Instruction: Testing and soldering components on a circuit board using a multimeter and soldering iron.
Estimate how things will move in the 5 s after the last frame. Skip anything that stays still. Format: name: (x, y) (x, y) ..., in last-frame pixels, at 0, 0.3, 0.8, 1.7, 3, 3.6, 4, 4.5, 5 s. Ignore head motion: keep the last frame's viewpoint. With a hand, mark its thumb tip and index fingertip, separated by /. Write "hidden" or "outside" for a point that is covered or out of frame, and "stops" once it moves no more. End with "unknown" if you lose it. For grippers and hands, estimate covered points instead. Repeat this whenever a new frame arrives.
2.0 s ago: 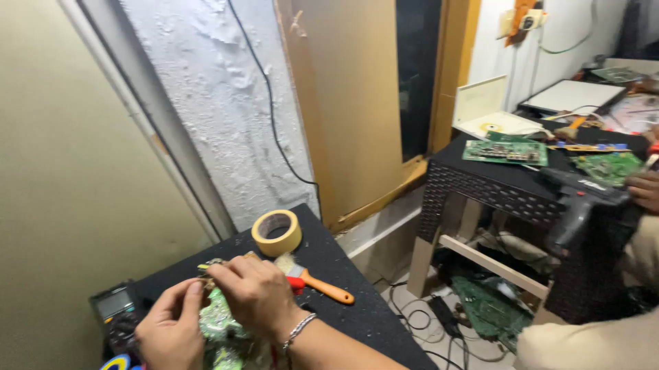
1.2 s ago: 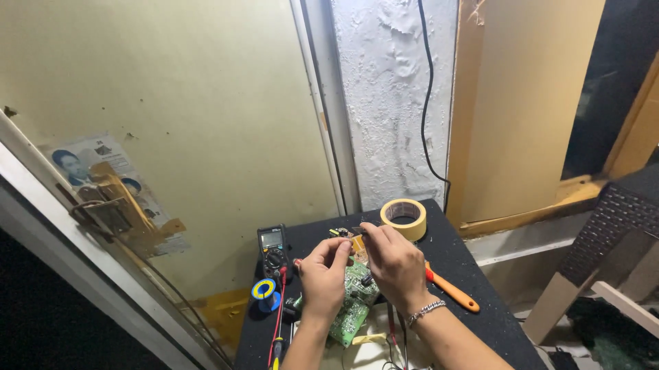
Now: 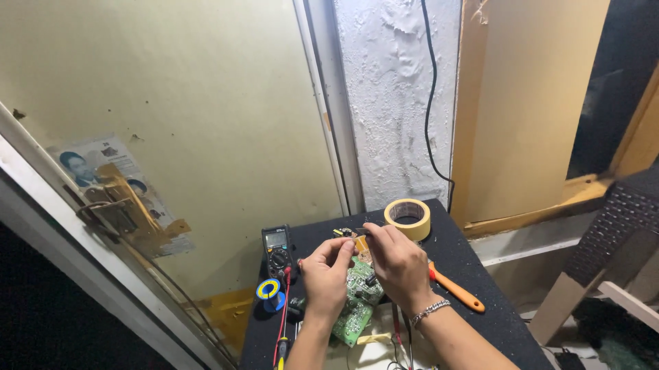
right hand: (369, 239)/(366, 226) (369, 238)/(366, 225) (364, 240)/(359, 232) (360, 244)/(355, 236) (368, 241)/(364, 227) (364, 245)/(358, 232) (367, 242)/(361, 228) (367, 240)/(363, 226) (368, 244)/(361, 234)

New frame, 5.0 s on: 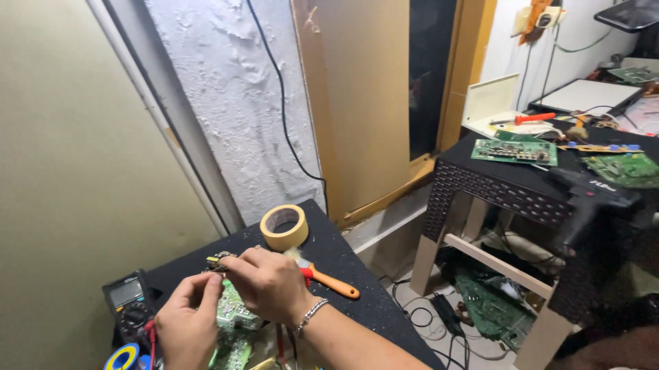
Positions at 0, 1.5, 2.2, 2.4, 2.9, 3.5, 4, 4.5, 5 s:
red utility knife: (306, 273) (305, 279) (297, 278) stops
left hand: (214, 277)/(216, 277) (216, 278)/(221, 277) (207, 279)/(221, 287) (206, 279)/(220, 291) (208, 277)/(227, 287) stops

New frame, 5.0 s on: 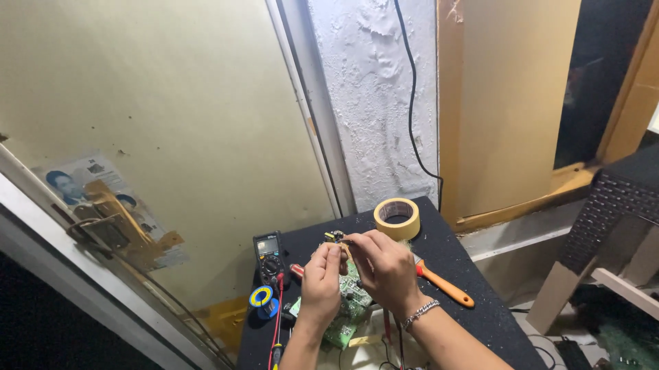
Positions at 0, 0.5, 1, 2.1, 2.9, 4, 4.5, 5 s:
red utility knife: (419, 268) (421, 267) (425, 264) (348, 254) (352, 261) (429, 259) (421, 264) (410, 272)
tiny component with wire leads: hidden hidden (346, 244) (346, 250) (348, 249) (322, 244) (334, 246) (352, 260)
left hand: (335, 248)/(348, 260) (335, 247)/(342, 265) (341, 249)/(351, 263) (345, 249)/(351, 251) (343, 253)/(347, 257) (325, 245)/(323, 243) (334, 249)/(335, 256) (350, 258)/(349, 265)
right hand: (352, 246)/(346, 238) (353, 247)/(347, 238) (359, 241)/(357, 232) (348, 255)/(346, 232) (348, 257)/(351, 229) (421, 224)/(447, 196) (408, 234)/(420, 209) (356, 267)/(349, 259)

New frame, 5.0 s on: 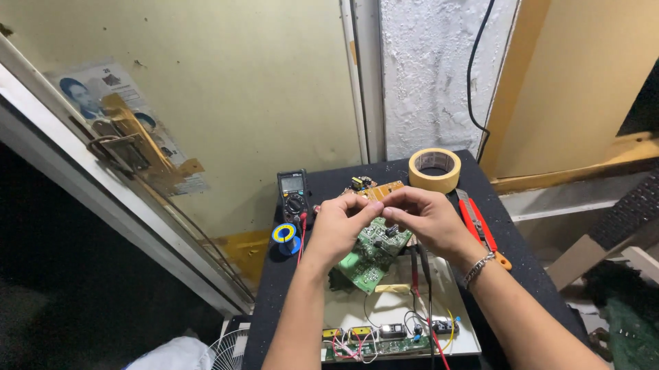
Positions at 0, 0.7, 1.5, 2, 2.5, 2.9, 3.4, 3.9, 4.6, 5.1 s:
green circuit board with blue component: (373, 252) (372, 239) (400, 209) stops
tiny component with wire leads: (382, 207) hidden hidden hidden (391, 186) (388, 195) hidden hidden hidden hidden
left hand: (381, 204)/(378, 211) (363, 218)/(350, 208) (371, 207)/(371, 200) (375, 207)/(376, 201) (376, 208)/(375, 201) (375, 207)/(375, 200) (377, 213)/(379, 202) stops
right hand: (385, 214)/(378, 206) (413, 197)/(413, 196) (435, 176)/(435, 173) (417, 181)/(418, 175) (398, 190)/(391, 187) (394, 195)/(389, 195) (391, 197)/(387, 198) (393, 199)/(389, 202) (394, 201)/(389, 205) (394, 204)/(384, 205)

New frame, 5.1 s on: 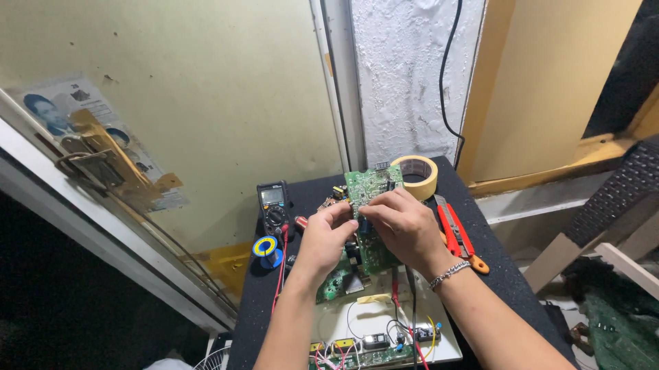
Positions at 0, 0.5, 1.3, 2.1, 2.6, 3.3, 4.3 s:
green circuit board with blue component: (375, 214) (375, 214) (310, 187) (237, 214) (189, 230) (357, 212) (360, 219)
orange soldering iron: hidden hidden hidden (506, 268) (506, 268) (564, 343) (438, 212)
left hand: (357, 224)/(359, 209) (357, 223)/(361, 210) (279, 206)/(279, 199) (212, 231)/(206, 226) (158, 248)/(155, 243) (325, 204)/(325, 198) (342, 233)/(336, 213)
right hand: (371, 212)/(362, 214) (371, 211)/(365, 216) (383, 227)/(381, 225) (523, 215)/(502, 217) (442, 244)/(427, 256) (577, 302)/(548, 321) (466, 197)/(453, 187)

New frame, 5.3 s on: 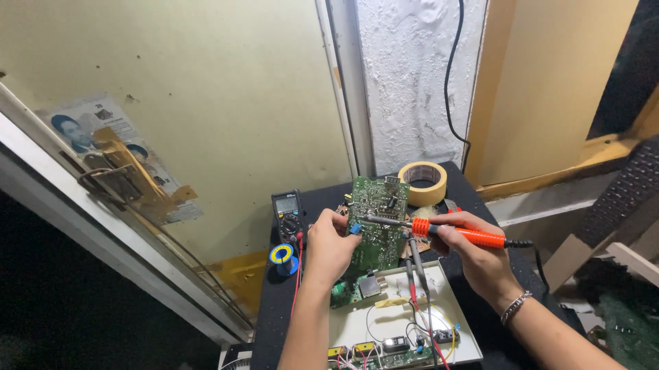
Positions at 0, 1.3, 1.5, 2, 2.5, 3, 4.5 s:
orange soldering iron: (435, 229) (438, 238) (437, 234) (468, 222) (468, 224) (469, 222) (455, 232)
right hand: (440, 228)/(429, 221) (432, 245)/(425, 233) (430, 238)/(421, 228) (457, 219)/(446, 217) (462, 217)/(452, 216) (465, 216)/(456, 215) (452, 224)/(441, 221)

